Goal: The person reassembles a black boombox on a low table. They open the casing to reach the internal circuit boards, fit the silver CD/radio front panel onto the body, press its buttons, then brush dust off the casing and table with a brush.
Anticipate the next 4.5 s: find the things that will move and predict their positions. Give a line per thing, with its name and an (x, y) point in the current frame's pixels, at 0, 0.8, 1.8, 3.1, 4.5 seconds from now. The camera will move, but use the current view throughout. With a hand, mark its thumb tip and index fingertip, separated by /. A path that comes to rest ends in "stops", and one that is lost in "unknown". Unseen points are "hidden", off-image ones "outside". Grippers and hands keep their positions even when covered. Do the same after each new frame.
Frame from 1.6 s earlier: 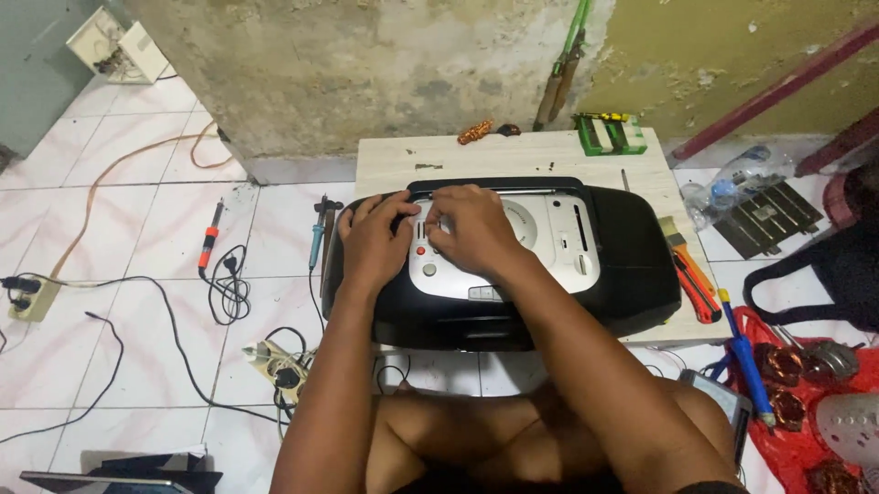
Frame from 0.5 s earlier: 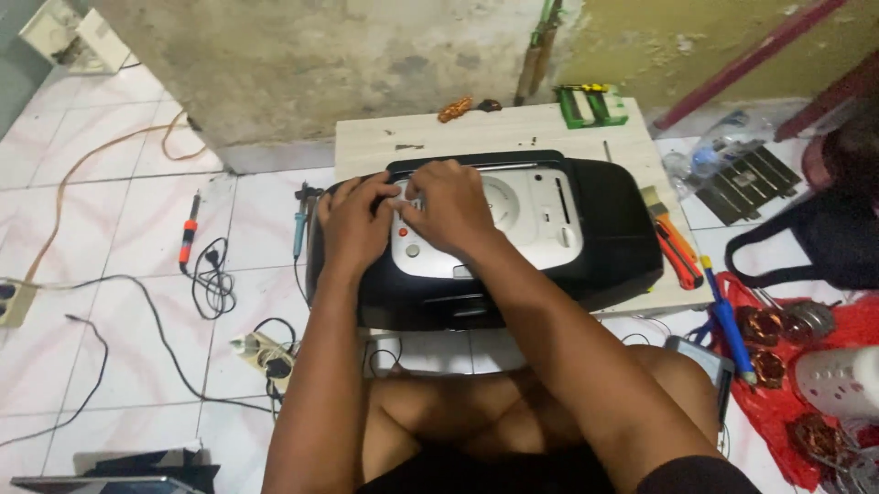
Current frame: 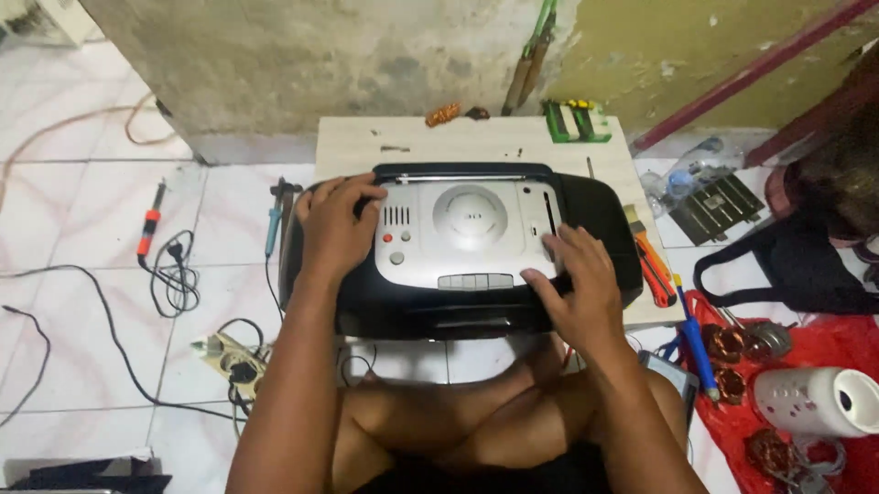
left hand: (373, 205)/(382, 197) (370, 205)/(379, 199) (367, 204)/(377, 196) (365, 206)/(375, 199) (376, 232)/(383, 204)
right hand: (524, 274)/(545, 237) (512, 311)/(548, 256) (503, 305)/(553, 239) (498, 310)/(544, 246) (505, 321)/(549, 255)

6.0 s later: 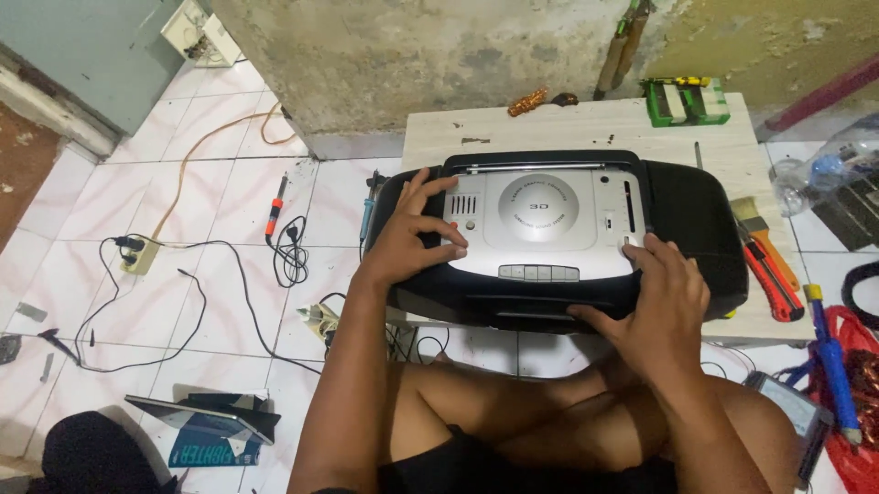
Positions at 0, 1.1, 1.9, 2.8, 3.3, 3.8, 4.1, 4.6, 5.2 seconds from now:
left hand: (462, 259)/(463, 244) (463, 227)/(467, 217) (468, 228)/(468, 219) stops

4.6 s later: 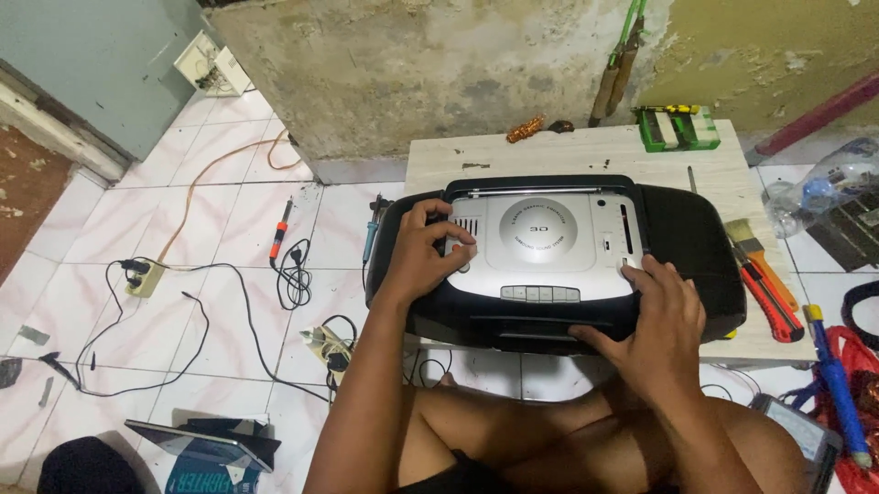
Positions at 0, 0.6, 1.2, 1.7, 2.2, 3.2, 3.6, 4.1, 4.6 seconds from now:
left hand: (471, 252)/(469, 244) (472, 252)/(471, 241) (472, 247)/(469, 241) (449, 228)/(455, 226) (450, 233)/(453, 229) (441, 226)/(445, 220) (453, 249)/(451, 244) (450, 244)/(436, 222) (453, 248)/(434, 221)
right hand: (576, 325)/(627, 266) (576, 326)/(627, 266) (602, 273)/(621, 247) (600, 308)/(619, 269) (564, 295)/(614, 240) (578, 324)/(622, 263) (580, 331)/(624, 279) stops

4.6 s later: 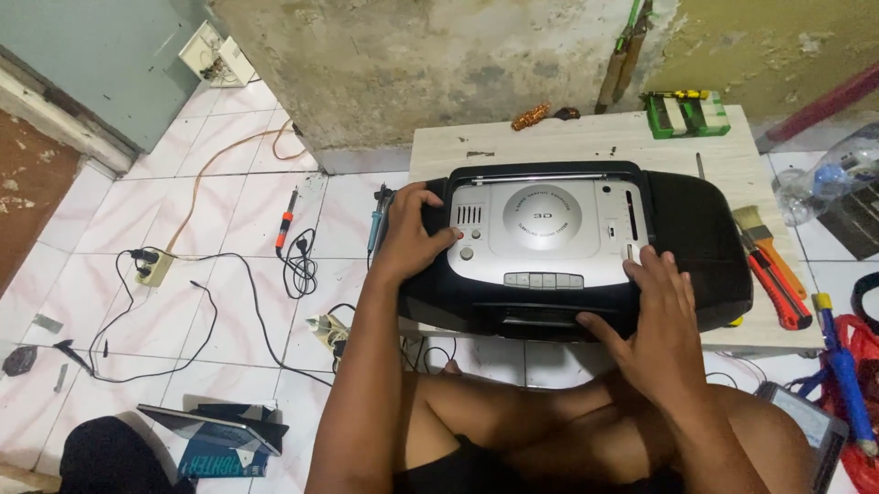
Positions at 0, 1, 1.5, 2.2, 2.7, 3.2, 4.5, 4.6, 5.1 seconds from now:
black boombox with silver panel: (552, 251) (552, 251) (552, 251) (552, 251) (552, 249) (529, 245) (541, 243) (538, 247) (510, 251)
orange-handled paintbrush: (764, 247) (764, 247) (764, 247) (764, 247) (764, 247) (764, 247) (600, 331) (592, 336) (643, 328)
left hand: (456, 236)/(437, 209) (445, 222)/(461, 217) (453, 225)/(467, 206) (464, 223)/(480, 196) (421, 244)/(408, 223) (415, 247)/(403, 233) (427, 272)/(377, 251) (426, 271)/(379, 249) (416, 274)/(364, 254)
right hand: (584, 319)/(631, 265) (579, 316)/(627, 262) (581, 315)/(627, 261) (576, 311)/(625, 251) (721, 287)/(762, 261) (731, 237)/(720, 221) (619, 348)/(635, 326) (601, 355)/(617, 337) (652, 340)/(670, 324)

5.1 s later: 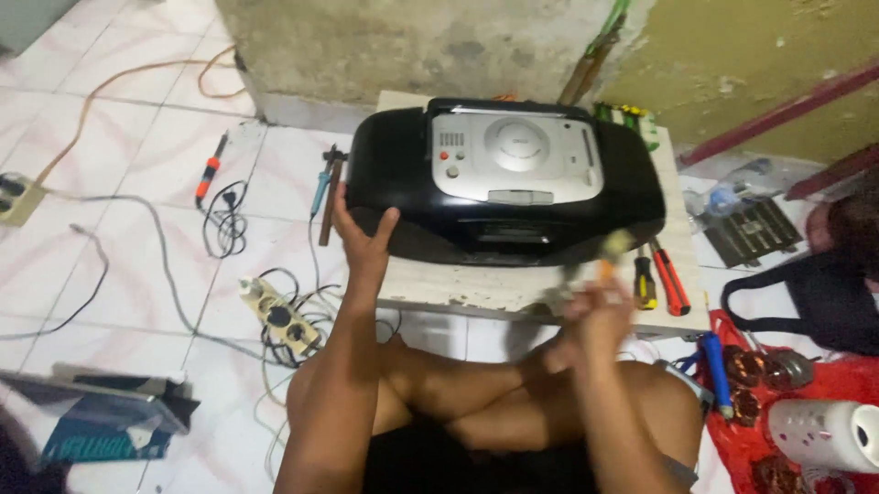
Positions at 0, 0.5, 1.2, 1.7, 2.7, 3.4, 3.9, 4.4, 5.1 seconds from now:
black boombox with silver panel: (510, 181) (514, 174) (516, 182) (523, 180) (527, 181) (516, 180) stops
orange-handled paintbrush: (607, 268) (589, 266) (571, 295) (430, 274) (608, 265) (577, 292) (591, 280) (690, 269) (670, 275)
right hand: (605, 288)/(620, 276) (599, 292)/(603, 282) (582, 315)/(587, 304) (441, 298)/(439, 283) (611, 289)/(620, 271) (578, 303)/(562, 300) (584, 306)/(573, 296) (672, 290)/(676, 287) (611, 314)/(646, 281)

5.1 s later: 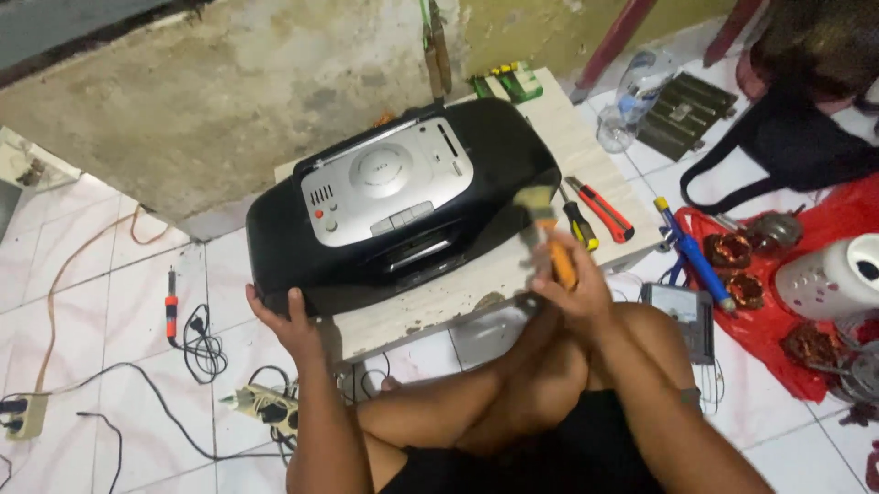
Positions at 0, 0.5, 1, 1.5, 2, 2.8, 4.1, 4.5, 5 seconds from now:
black boombox with silver panel: (401, 206) (403, 207) (374, 219) (386, 212) (399, 207) (396, 205) (389, 220) (390, 221) (378, 215)
orange-handled paintbrush: (548, 229) (557, 214) (545, 228) (530, 252) (520, 258) (529, 250) (553, 246) (489, 258) (474, 245)
left hand: (297, 287)/(249, 289) (297, 283)/(250, 283) (276, 305)/(232, 299) (293, 302)/(262, 283) (305, 280)/(260, 284) (289, 283)/(249, 289) (297, 296)/(267, 296) (257, 320)/(255, 310) (252, 307)/(258, 294)
right hand: (530, 283)/(552, 235) (580, 210)/(568, 216) (570, 230)/(554, 223) (529, 253)/(525, 252) (524, 254)/(520, 264) (536, 234)/(532, 245) (566, 241)/(558, 238) (501, 255)/(496, 252) (484, 242)/(486, 240)

